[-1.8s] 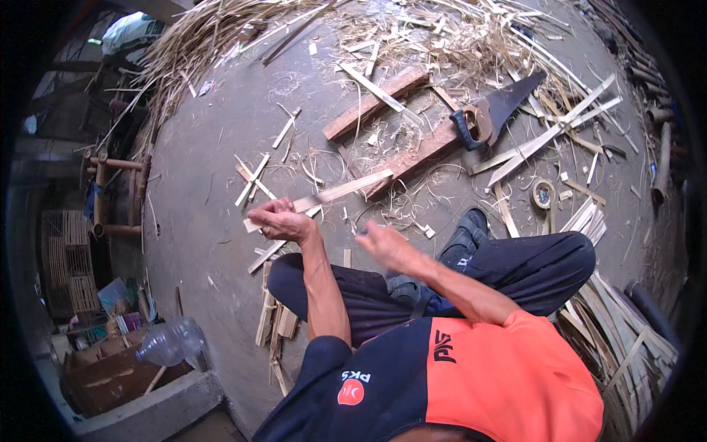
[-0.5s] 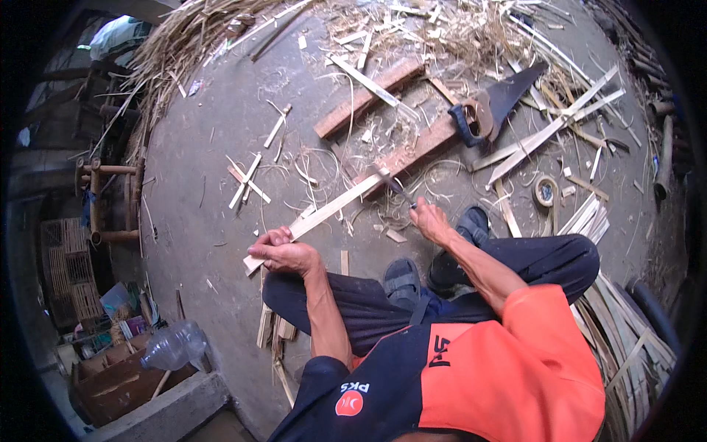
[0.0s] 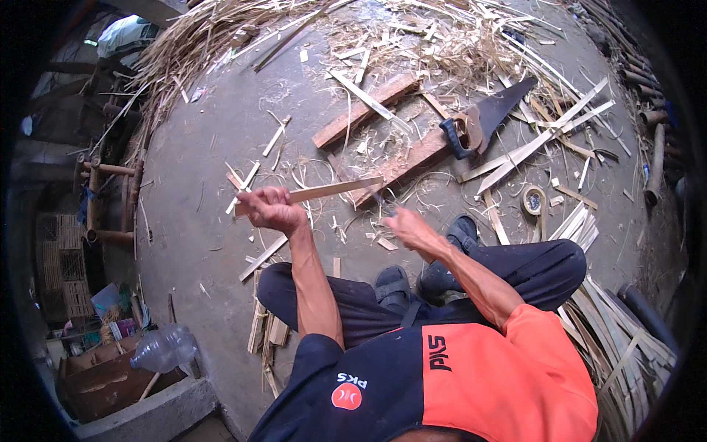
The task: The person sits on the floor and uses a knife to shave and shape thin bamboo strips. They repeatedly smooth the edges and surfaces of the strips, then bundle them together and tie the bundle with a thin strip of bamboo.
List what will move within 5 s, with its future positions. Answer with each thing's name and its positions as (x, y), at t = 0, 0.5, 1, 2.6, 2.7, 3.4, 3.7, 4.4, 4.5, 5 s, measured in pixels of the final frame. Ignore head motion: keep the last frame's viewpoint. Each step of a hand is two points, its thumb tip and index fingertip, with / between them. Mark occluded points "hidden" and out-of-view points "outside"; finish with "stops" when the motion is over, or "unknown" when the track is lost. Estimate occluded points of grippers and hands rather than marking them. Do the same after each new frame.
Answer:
knife with wooden handle: (379, 200) (402, 188) (395, 191) (400, 211) (401, 214) (410, 216) (418, 229) (412, 226) (408, 220) (408, 220)
flat shaved bamboo strip: (313, 193) (316, 176) (313, 173) (291, 177) (302, 177) (335, 119) (422, 18) (453, 21) (439, 10) (416, 22)
left hand: (238, 196)/(264, 203) (255, 157)/(265, 178) (261, 158)/(265, 179) (274, 172)/(276, 169) (285, 171)/(288, 168) (345, 108)/(350, 108) (425, 28)/(432, 26) (440, 27)/(450, 27) (434, 24)/(444, 18) (399, 21)/(405, 19)
right hand: (387, 220)/(393, 225) (408, 205)/(418, 206) (401, 206)/(410, 204) (424, 246)/(431, 237) (427, 248)/(434, 237) (434, 253)/(437, 238) (434, 254)/(435, 239) stops

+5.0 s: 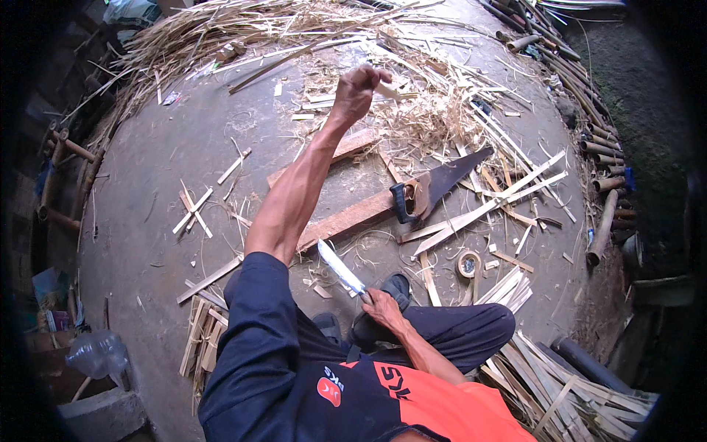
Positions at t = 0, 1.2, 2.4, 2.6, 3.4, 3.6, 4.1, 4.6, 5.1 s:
knife with wooden handle: (344, 272) (337, 272) (367, 259) stops
flat shaved bamboo strip: (388, 91) (293, 176) (453, 250) (545, 285) hidden hidden hidden hidden hidden
long wide bamboo slat: (494, 202) (494, 202) (494, 202) (494, 202) (494, 202) (487, 195) (505, 212) (453, 228) (486, 184)
long narrow bamboo slat: (484, 210) (484, 210) (484, 210) (484, 210) (484, 210) (476, 202) (505, 218) (455, 221) (485, 171)
left hand: (373, 86)/(378, 87) (297, 147)/(294, 155) (290, 120)/(298, 107) (298, 165)/(306, 155) (223, 316)/(214, 295) (215, 336)/(211, 312) (221, 302)/(210, 288) (411, 245)/(398, 228) (385, 244)/(379, 240)
right hand: (365, 303)/(368, 296) (365, 299)/(367, 292) (456, 312)/(455, 298) (510, 327)/(517, 322) (442, 226)/(451, 232) (428, 220)/(444, 233) (478, 226)/(470, 220) (392, 260)/(374, 258) (487, 225)/(468, 214)

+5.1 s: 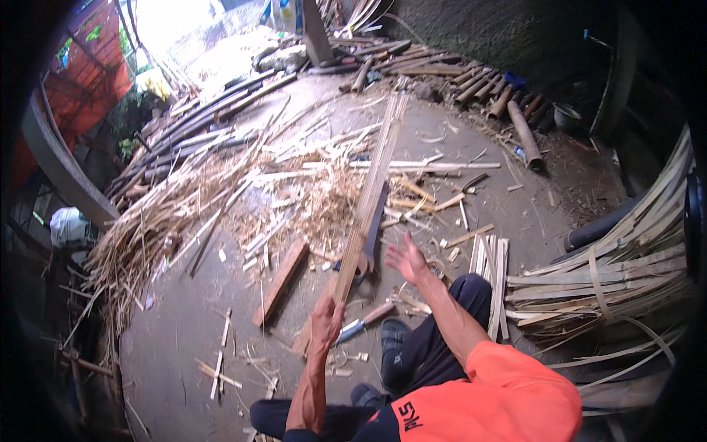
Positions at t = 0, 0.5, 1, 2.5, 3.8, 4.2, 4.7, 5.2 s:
long wide bamboo slat: (362, 215) (389, 151) (365, 184) (350, 275) (315, 317) stops
long narrow bamboo slat: (373, 204) (406, 145) (373, 180) (336, 299) (361, 321) (347, 349) stops
left hand: (343, 305)/(340, 305) (366, 312)/(361, 300) (342, 312)/(338, 306) (321, 314)/(310, 309) (256, 368)/(250, 360) outside outside outside
right hand: (402, 235)/(391, 240) (381, 195)/(370, 202) (360, 191)/(357, 192) (410, 205)/(404, 209) (406, 271)/(407, 265) (415, 276)/(417, 275) (414, 283)/(416, 284) (417, 285)/(418, 285)

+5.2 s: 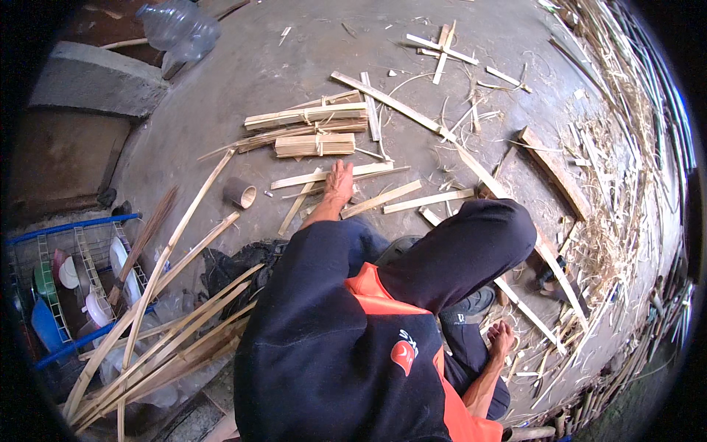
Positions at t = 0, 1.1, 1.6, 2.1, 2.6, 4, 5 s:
small stack of loose bamboo strips: (334, 175) (347, 145) (414, 160) (463, 263) (451, 180) (568, 261) (493, 233)
long tied bundle of bamboo strips: (293, 133) (293, 133) (293, 133) (293, 133) (298, 136) (510, 181) (443, 114)
left hand: (345, 183)/(347, 170) (363, 140)/(367, 143) (435, 163)/(439, 169) (372, 143)/(367, 138) (343, 146)/(342, 128) (568, 223)/(543, 217) (427, 218)/(441, 203)
right hand: (504, 322)/(502, 320) (505, 303)/(504, 300) (507, 243)/(513, 226) (466, 284)/(467, 284) (470, 284)/(469, 288) (520, 342)/(522, 332) (471, 291)/(477, 286)

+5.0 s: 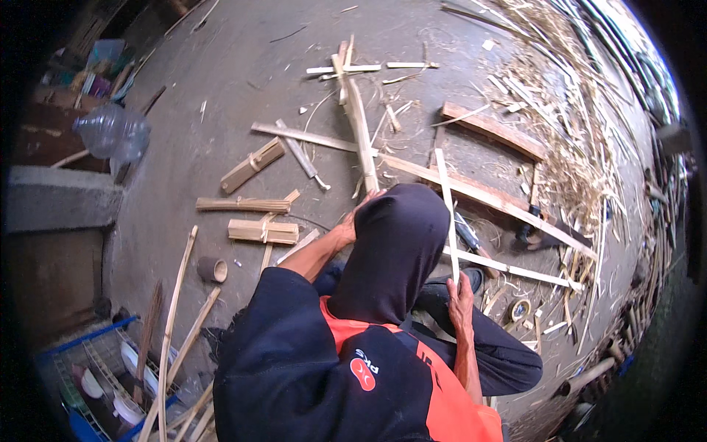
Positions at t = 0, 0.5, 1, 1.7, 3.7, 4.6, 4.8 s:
small stack of loose bamboo strips: (449, 215) (399, 147) (385, 132) (408, 136) (587, 63) (489, 167) (492, 162)
long tied bundle of bamboo strips: (357, 127) (372, 136) (346, 110) (368, 118) (499, 40) (385, 17) (394, 12)
left hand: (382, 228)/(389, 209) (389, 203)/(375, 194) (367, 204)/(376, 199) (377, 188)/(380, 178) (489, 112)/(487, 103) (405, 42)/(410, 43) (411, 44)/(414, 43)
right hand: (452, 279)/(457, 271) (417, 219)/(418, 213) (395, 202)/(398, 187) (399, 202)/(407, 182) (519, 162)/(531, 167) (519, 300)/(536, 270) (519, 297)/(535, 267)

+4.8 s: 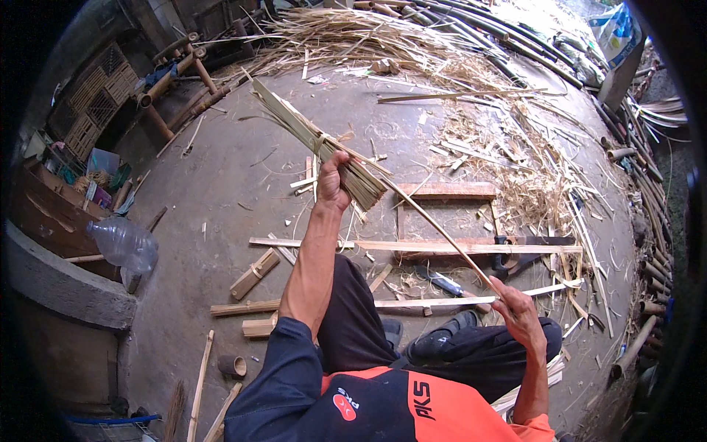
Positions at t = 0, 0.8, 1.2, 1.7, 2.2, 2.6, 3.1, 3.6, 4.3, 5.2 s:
small stack of loose bamboo strips: (425, 217) (411, 209) (403, 207) (393, 207) (382, 207) (387, 216) (373, 207) (361, 206) (351, 141) (271, 137)
long tied bundle of bamboo strips: (320, 141) (329, 137) (313, 128) (313, 131) (318, 137) (324, 137) (310, 141) (296, 135) (346, 153) (266, 139)
left hand: (344, 155)/(346, 153) (355, 159)/(357, 154) (343, 156)/(348, 144) (348, 158)/(351, 152) (349, 161)/(340, 145) (348, 154)/(360, 159) (340, 152)/(340, 158) (335, 154)/(328, 151) (366, 203)/(355, 191) (322, 179)/(321, 164)
right hand: (491, 307)/(493, 278) (470, 299)/(469, 270) (461, 297)/(460, 267) (443, 290)/(443, 259) (450, 301)/(437, 269) (451, 310)/(437, 275) (439, 296)/(424, 258) (415, 279)/(411, 248) (318, 175)/(341, 134) (371, 195)/(391, 143)

